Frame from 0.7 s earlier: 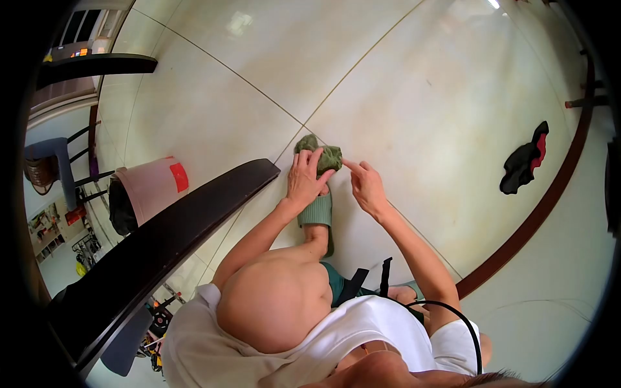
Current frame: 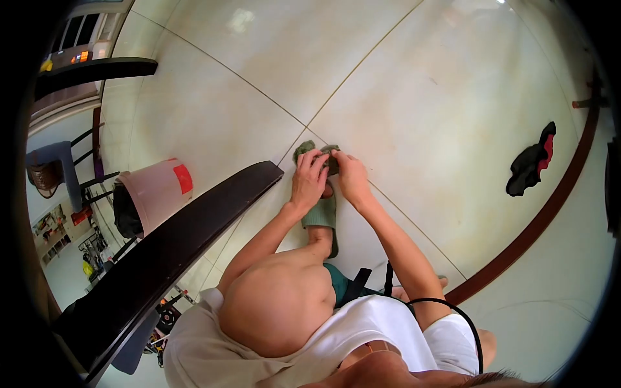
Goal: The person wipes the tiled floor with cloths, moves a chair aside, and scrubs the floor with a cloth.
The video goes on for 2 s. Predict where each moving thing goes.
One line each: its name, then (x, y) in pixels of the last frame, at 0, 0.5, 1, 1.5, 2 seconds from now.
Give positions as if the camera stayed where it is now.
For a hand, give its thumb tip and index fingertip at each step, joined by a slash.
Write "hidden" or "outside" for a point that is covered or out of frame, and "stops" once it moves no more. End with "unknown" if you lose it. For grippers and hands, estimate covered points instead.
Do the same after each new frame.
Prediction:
green cloth: (319, 156) (307, 151) (305, 148) (296, 139) (293, 131)
left hand: (325, 170)/(327, 157) (315, 161)/(312, 143) (314, 161)/(309, 141) (313, 153)/(299, 132) (310, 148)/(296, 128)
right hand: (341, 166)/(335, 153) (329, 149)/(323, 142) (324, 146)/(319, 138) (307, 130)/(299, 122) (301, 126)/(298, 123)

